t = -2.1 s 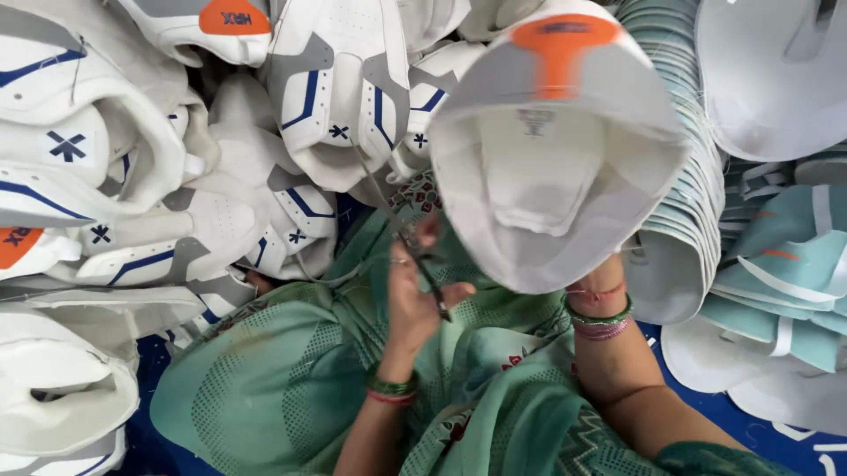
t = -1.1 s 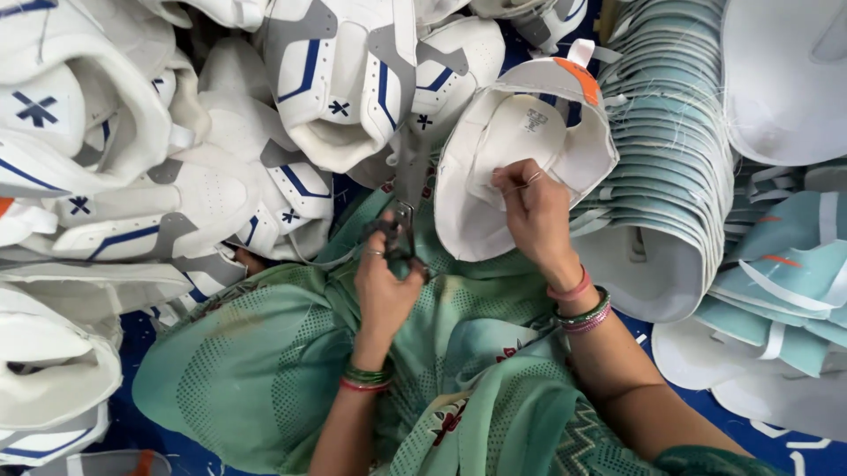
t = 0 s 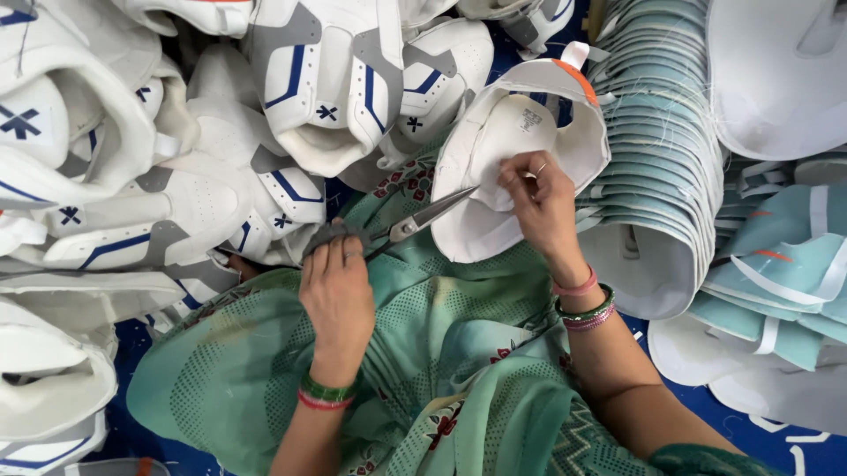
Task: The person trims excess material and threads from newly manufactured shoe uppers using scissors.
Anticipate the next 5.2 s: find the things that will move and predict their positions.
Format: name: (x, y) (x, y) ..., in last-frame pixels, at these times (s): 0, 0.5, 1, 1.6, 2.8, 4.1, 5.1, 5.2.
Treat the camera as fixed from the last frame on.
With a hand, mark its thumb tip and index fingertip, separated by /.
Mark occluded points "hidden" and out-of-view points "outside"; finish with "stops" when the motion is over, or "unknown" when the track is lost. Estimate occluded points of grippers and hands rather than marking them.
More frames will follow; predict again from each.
large metal scissors: (402, 229) (406, 230) (377, 145) (308, 228) (328, 270) (247, 289) (410, 286) (403, 283)
white shoe upper with orange heel: (516, 156) (521, 157) (512, 168) (466, 166) (438, 169) (407, 188) (396, 152) (403, 145)
left hand: (354, 261)/(354, 235) (365, 270)/(361, 246) (439, 187)/(420, 174) (410, 249)/(383, 238) (258, 283)/(261, 289) (371, 295)/(312, 265) (374, 337)/(358, 302) (375, 342)/(353, 306)
right hand: (506, 171)/(507, 172) (511, 165)/(507, 169) (625, 241)/(634, 231) (537, 211)/(512, 172) (476, 160)/(453, 152) (461, 197)/(437, 179) (536, 163)/(502, 115) (545, 157)/(505, 109)

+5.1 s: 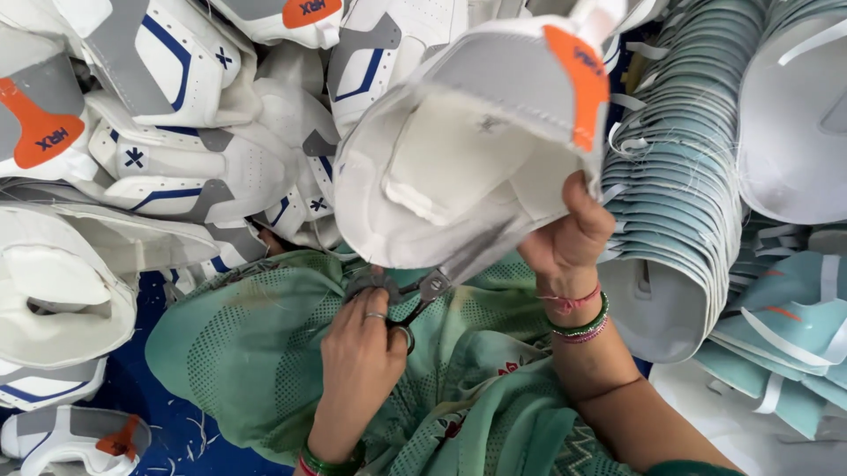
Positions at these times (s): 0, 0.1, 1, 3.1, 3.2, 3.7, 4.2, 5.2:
large metal scissors: (434, 283) (427, 280) (434, 293) (458, 187) (446, 197) (405, 253) (488, 234) (438, 243)
white shoe upper with orange heel: (470, 145) (478, 140) (462, 150) outside outside outside outside hidden
white shoe upper with orange heel: (390, 53) (390, 53) (390, 53) (393, 102) (413, 132) (502, 286) (643, 283) (512, 220)
left hand: (391, 326)/(384, 290) (391, 331)/(377, 293) (390, 330)/(389, 304) (428, 200)/(415, 191) (446, 231)/(422, 224) (424, 328)/(416, 288) (460, 297)/(477, 283) (473, 257)/(459, 259)
right hand: (580, 184)/(553, 137) (590, 180)/(558, 131) (567, 183)/(544, 142) (607, 349)/(588, 329) (570, 316)/(551, 297) (525, 279)/(522, 260) (667, 305)/(665, 280) (566, 196)/(571, 174)

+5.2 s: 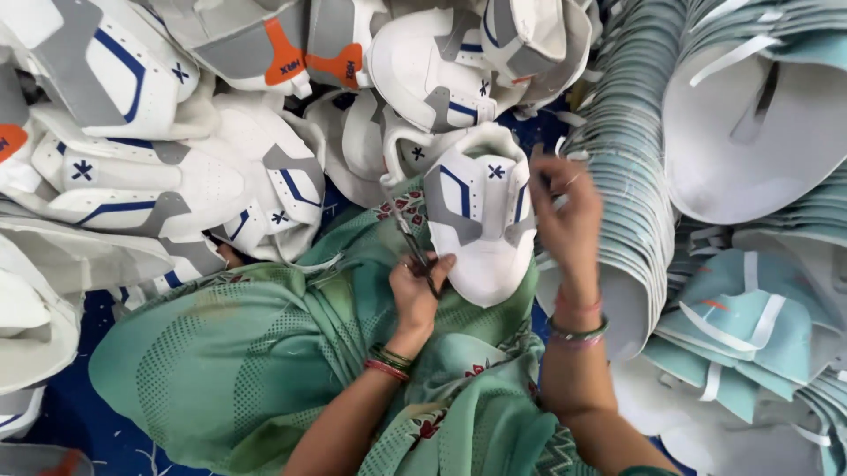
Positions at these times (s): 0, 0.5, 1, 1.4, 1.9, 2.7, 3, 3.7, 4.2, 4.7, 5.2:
large metal scissors: (412, 242) (381, 229) (419, 243) (432, 241) (360, 224) (382, 257) (431, 234) (383, 217) (398, 238) (393, 243) (381, 221)
white shoe upper with orange heel: (482, 214) (484, 193) (487, 198) (483, 197) (483, 195) (465, 191) (545, 188) (492, 192) stops
left hand: (446, 254)/(433, 257) (379, 276)/(363, 235) (367, 255)/(375, 236) (385, 251)/(390, 233) (357, 274)/(353, 256) (405, 289)/(394, 277) (471, 280)/(442, 245) (376, 255)/(351, 217) (353, 258)/(355, 243) (349, 262)/(348, 235) (337, 247)/(338, 226)
right hand: (529, 187)/(533, 166) (488, 242)/(481, 232) (503, 216)/(504, 216) (513, 211)/(513, 212) (538, 242)/(542, 231) (463, 190)/(482, 153) (565, 175)/(584, 153) (472, 207)/(469, 202) (495, 200)/(491, 203) (485, 212)/(487, 211) (485, 206)/(487, 207)

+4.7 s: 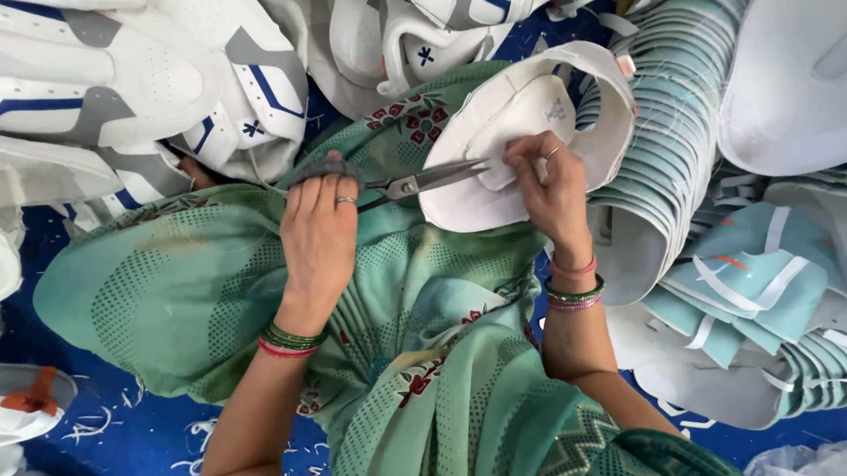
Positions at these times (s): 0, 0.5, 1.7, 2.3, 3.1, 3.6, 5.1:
large metal scissors: (401, 188) (389, 159) (483, 41) (116, 104) (183, 194) (226, 229) (326, 222)
white shoe upper with orange heel: (525, 138) (528, 135) (536, 150) (385, 80) (424, 98) (417, 79) (482, 58)
left hand: (346, 205)/(347, 173) (333, 187)/(335, 160) (491, 112)/(469, 97) (271, 142)/(246, 140) (252, 222)/(215, 204) (285, 257)/(264, 245) (343, 276)/(331, 252)
right hand: (513, 159)/(515, 158) (513, 151)/(515, 152) (475, 188)/(465, 178) (552, 164)/(547, 93) (463, 105)/(387, 56) (509, 148)/(448, 70) (461, 133)/(510, 72)

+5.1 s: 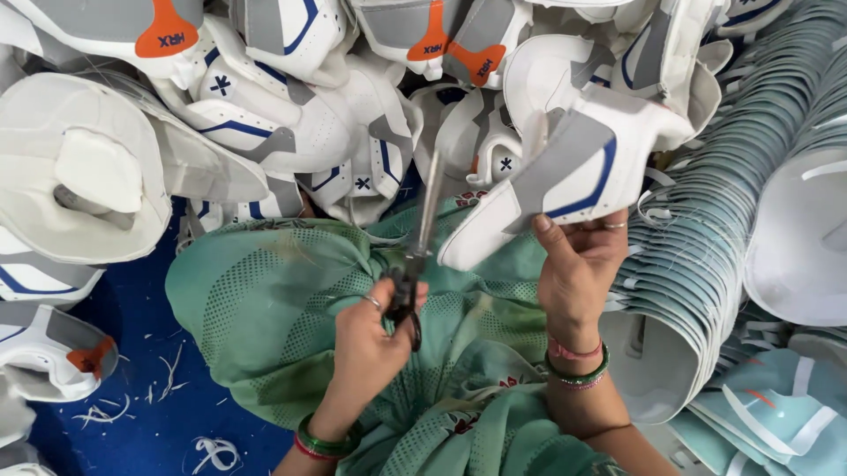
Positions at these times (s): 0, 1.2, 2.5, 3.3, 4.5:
large metal scissors: (414, 262) (118, 153) (506, 221) (534, 222) (506, 228)
white shoe upper with orange heel: (82, 169) (66, 168) (751, 94) (734, 85) (718, 139)
left hand: (415, 309)/(410, 287) (160, 195)/(130, 208) (558, 327)/(554, 287) (509, 299)/(542, 290) (500, 297)/(511, 281)
right hand: (542, 219)/(589, 186) (455, 255)/(442, 242) (651, 140)/(606, 124) (677, 143)/(647, 133) (651, 199)/(632, 231)

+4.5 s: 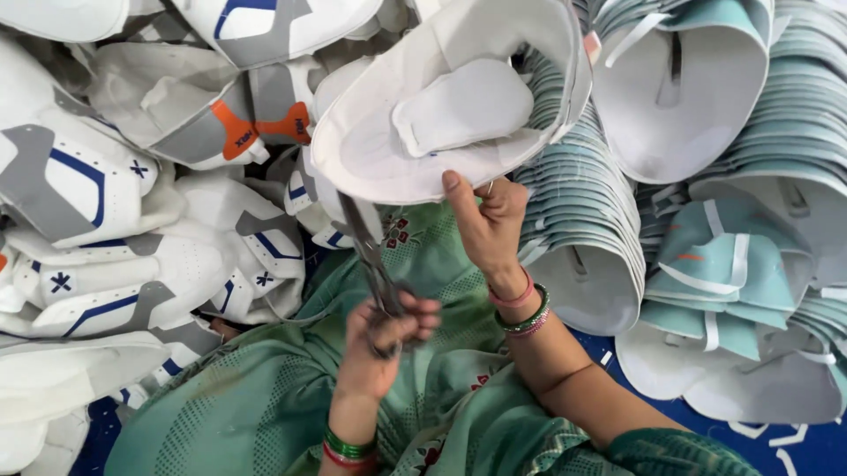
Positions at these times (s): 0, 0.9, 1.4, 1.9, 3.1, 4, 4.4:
large metal scissors: (373, 264) (311, 287) (321, 291) (342, 298) (344, 310) (379, 294) (388, 280)
white shoe upper with orange heel: (453, 103) (470, 134) (413, 229) (416, 229) (405, 220) stops
left hand: (401, 327)/(410, 303) (375, 331)/(369, 307) (389, 329)/(373, 308) (392, 338)/(378, 321) (369, 343)/(358, 335) (352, 344)/(342, 319) (356, 331)/(352, 312)
right hand: (451, 175)/(462, 206) (490, 234)/(501, 240) (431, 268)/(422, 249) (418, 238)/(425, 226) (429, 223)/(431, 215) (439, 230)/(438, 222) (467, 202)/(469, 198)

